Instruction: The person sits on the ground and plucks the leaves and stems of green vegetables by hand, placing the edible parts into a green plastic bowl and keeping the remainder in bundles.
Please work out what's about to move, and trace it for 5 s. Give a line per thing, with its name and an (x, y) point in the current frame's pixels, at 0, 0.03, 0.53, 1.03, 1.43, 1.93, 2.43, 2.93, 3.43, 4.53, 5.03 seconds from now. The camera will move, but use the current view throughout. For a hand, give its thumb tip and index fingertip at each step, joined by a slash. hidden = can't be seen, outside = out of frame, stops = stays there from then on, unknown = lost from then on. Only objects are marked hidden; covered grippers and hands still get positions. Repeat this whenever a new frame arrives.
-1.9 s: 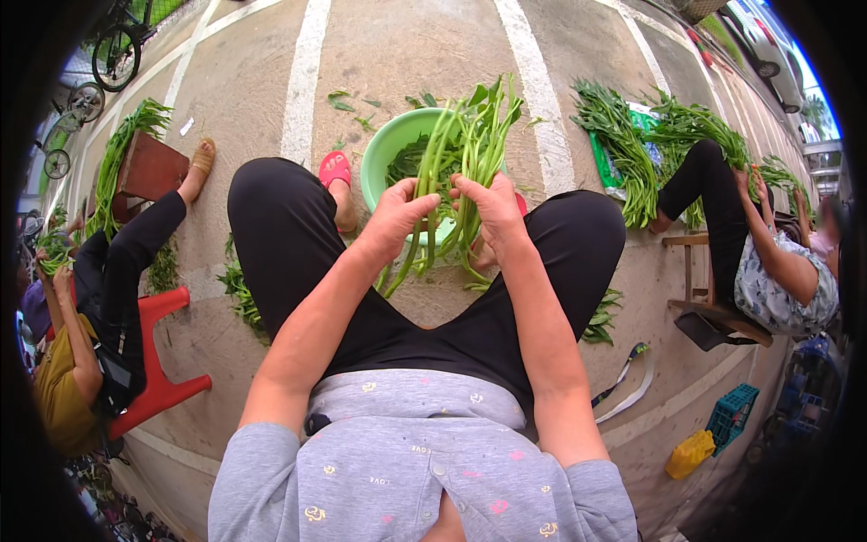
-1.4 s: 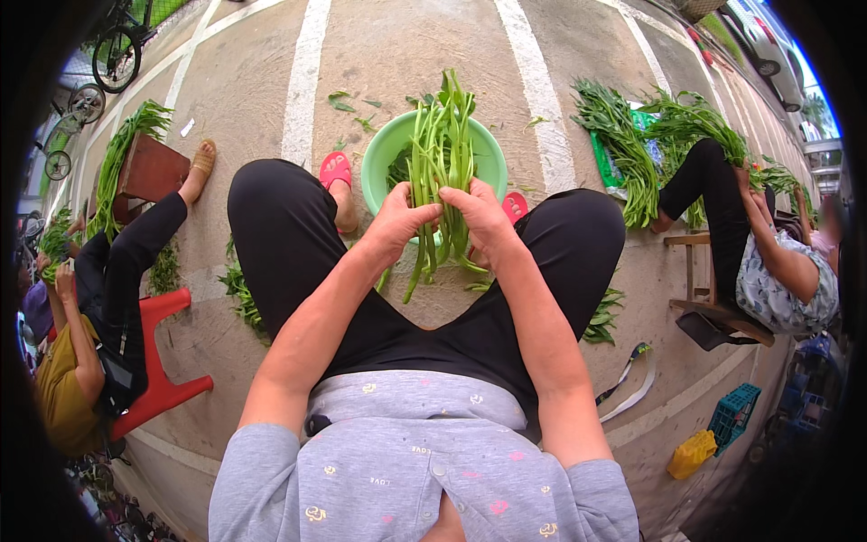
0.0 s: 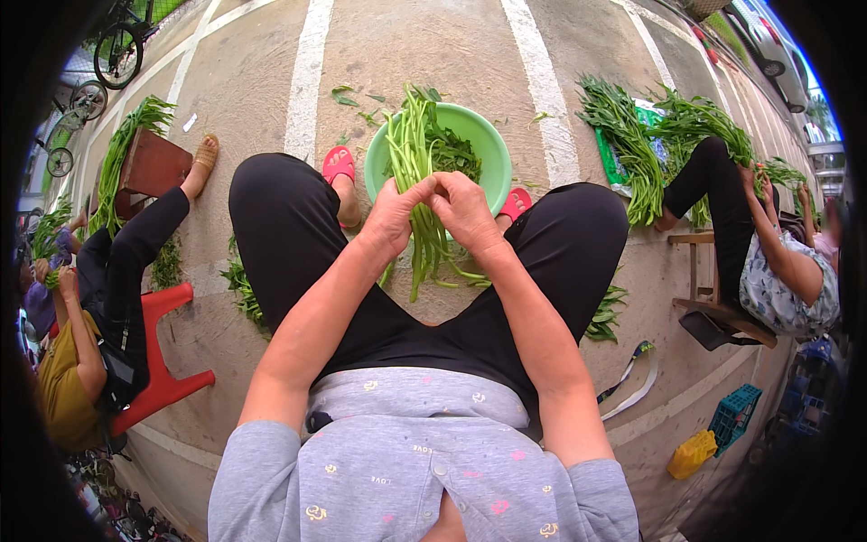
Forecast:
bunch of water spinach: (420, 187) (420, 187) (403, 181) (483, 81) (694, 187) (636, 241) (561, 272) (555, 271) (577, 261) hidden hidden
left hand: (431, 179)/(430, 171) (431, 181)/(430, 173) (401, 157)/(402, 159) (380, 139)/(385, 135) (379, 152)/(387, 146) (376, 165)/(383, 158) (388, 176)/(394, 169) (395, 186)/(398, 175) (379, 171)/(381, 159) (285, 307)/(276, 307) (306, 284)/(279, 300)
right hand: (432, 193)/(433, 181) (429, 196)/(429, 183) (399, 218)/(403, 183) (498, 109)/(495, 86) (712, 132)/(710, 116) (636, 262)/(637, 255) (544, 312)/(544, 312) (526, 307)/(537, 312) (545, 302)/(554, 304) (542, 171)/(541, 153) (541, 169)/(540, 151)

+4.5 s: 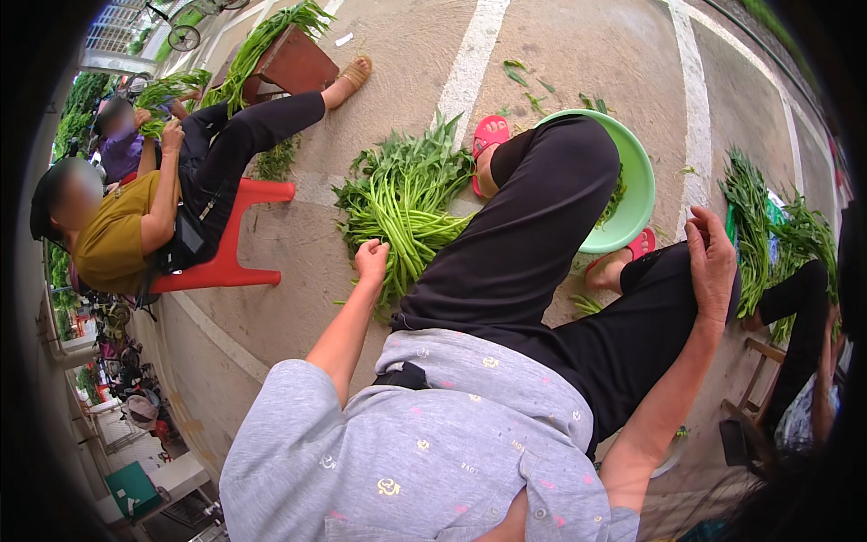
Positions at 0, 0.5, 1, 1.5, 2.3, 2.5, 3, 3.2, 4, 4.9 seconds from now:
bunch of water spinach: hidden (396, 213) (392, 215) (384, 223) (324, 218) (267, 163) (495, 104) (603, 102) (579, 169) (581, 179)
left hand: (387, 244)/(377, 240) (417, 232)/(383, 235) (408, 236)/(386, 236) (399, 236)/(392, 237) (315, 226)/(324, 223) (246, 175)/(269, 154) unknown

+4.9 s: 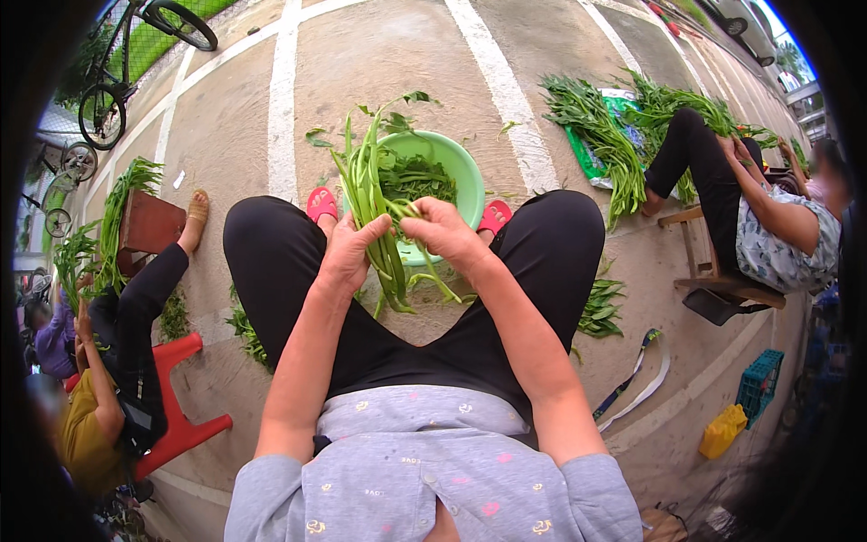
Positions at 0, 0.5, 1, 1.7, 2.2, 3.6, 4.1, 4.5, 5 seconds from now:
bunch of water spinach: (379, 210) (389, 209) (372, 213) (403, 207) (374, 218) (418, 205) (459, 198) (418, 203) (474, 186)
left hand: (384, 215)/(380, 206) (390, 218)/(391, 204) (380, 217)/(379, 206) (398, 224)/(397, 208) (381, 216)/(377, 204) (410, 235)/(414, 214) (379, 216)/(386, 205) (405, 225)/(409, 215) (343, 199)/(352, 191)
right hand: (406, 219)/(410, 217) (407, 206)/(414, 202) (447, 179)/(447, 179) (425, 198)/(421, 195) (461, 173)/(464, 178) (418, 205)/(416, 199) (442, 186)/(444, 184) (408, 214)/(408, 203) (449, 184)/(452, 184)

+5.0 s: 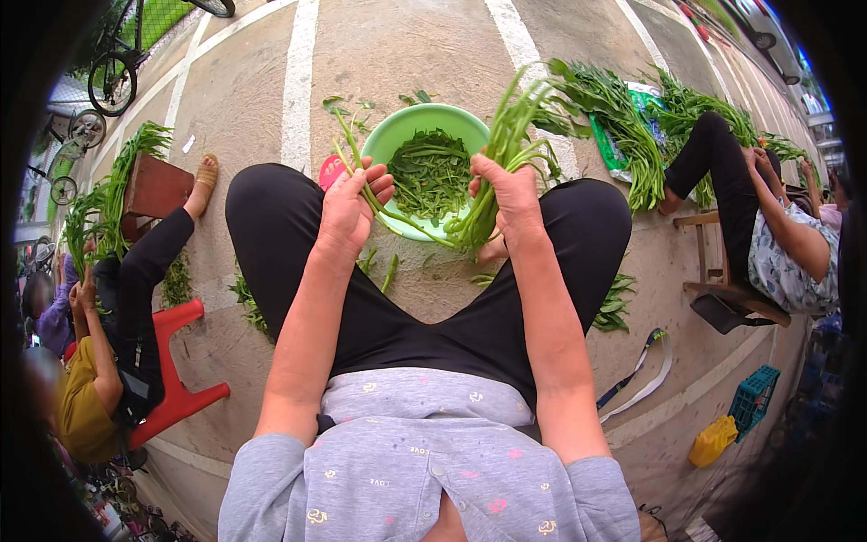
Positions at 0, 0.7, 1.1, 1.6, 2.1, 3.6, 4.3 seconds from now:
bunch of water spinach: (499, 165) (448, 178) (437, 187) (424, 191) (424, 198) (394, 174) (335, 187)
left hand: (361, 168)/(370, 161) (381, 172)/(391, 161) (413, 180)/(431, 175) (423, 188)/(437, 184) (433, 198)/(444, 195) (387, 167)/(414, 167) (336, 157)/(338, 144)
right hand: (474, 161)/(477, 161) (429, 190)/(428, 177) (423, 188)/(419, 177) (409, 218)/(424, 173) (409, 242)/(412, 179) (408, 218)/(409, 187) (487, 142)/(489, 136)

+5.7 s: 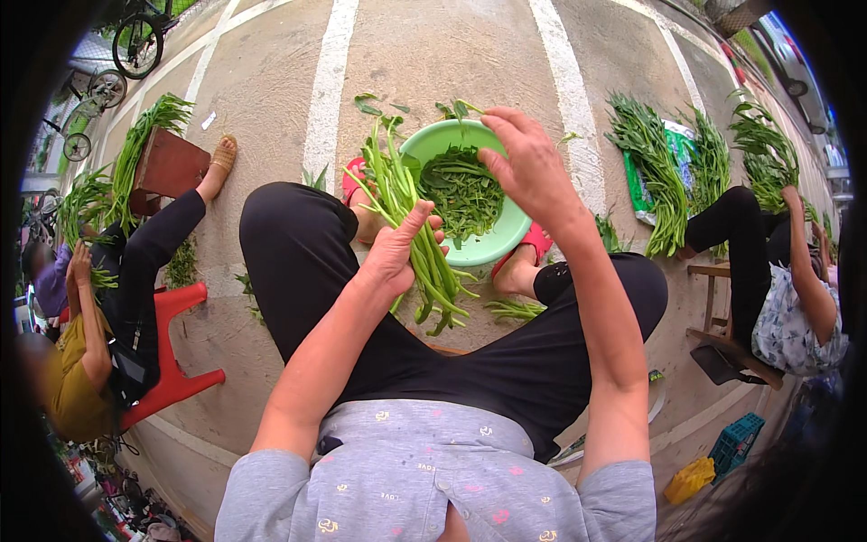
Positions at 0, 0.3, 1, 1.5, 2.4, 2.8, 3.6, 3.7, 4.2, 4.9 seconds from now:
bunch of water spinach: (413, 228) (418, 226) (434, 218) (441, 221) (721, 297) (656, 305) (590, 322) stops
left hand: (425, 204)/(431, 210) (386, 182)/(433, 194) (447, 217)/(461, 218) (418, 200)/(450, 201) (394, 196)/(415, 186) (404, 198)/(423, 189) unknown
right hand: (490, 157)/(491, 125) (479, 307)/(472, 274) (431, 272)/(453, 225) (438, 248)/(443, 213) (730, 293)/(725, 295) (688, 316)/(681, 314) (585, 314)/(581, 314) (585, 313)/(581, 314) (557, 313)/(560, 320) (569, 308)/(568, 312)

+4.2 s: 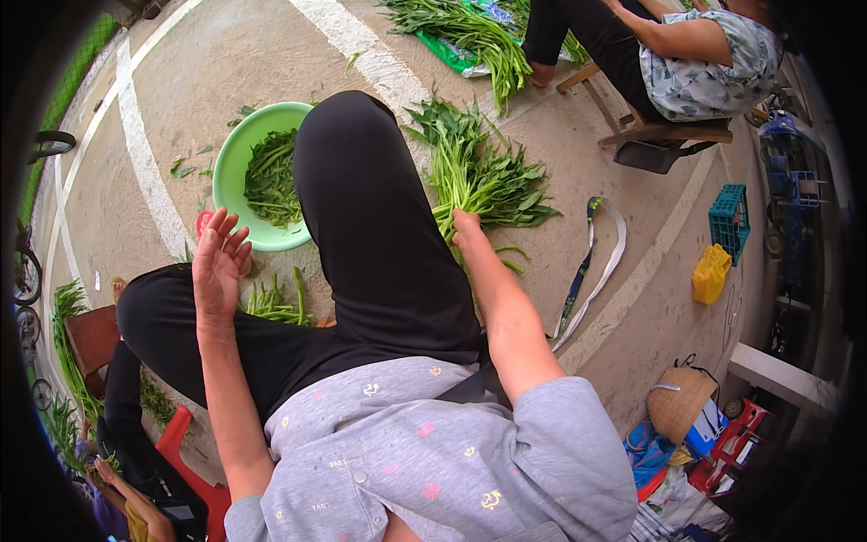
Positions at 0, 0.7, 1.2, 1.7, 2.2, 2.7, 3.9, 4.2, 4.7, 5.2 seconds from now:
right hand: (451, 211)/(463, 214) (461, 198)/(465, 202) (460, 209)/(472, 212) (455, 210)/(463, 213) (452, 212)/(464, 215) (460, 217)/(462, 217) (464, 205)/(468, 208) (466, 201)/(465, 204) (471, 198)/(464, 206) (455, 204)/(477, 212)

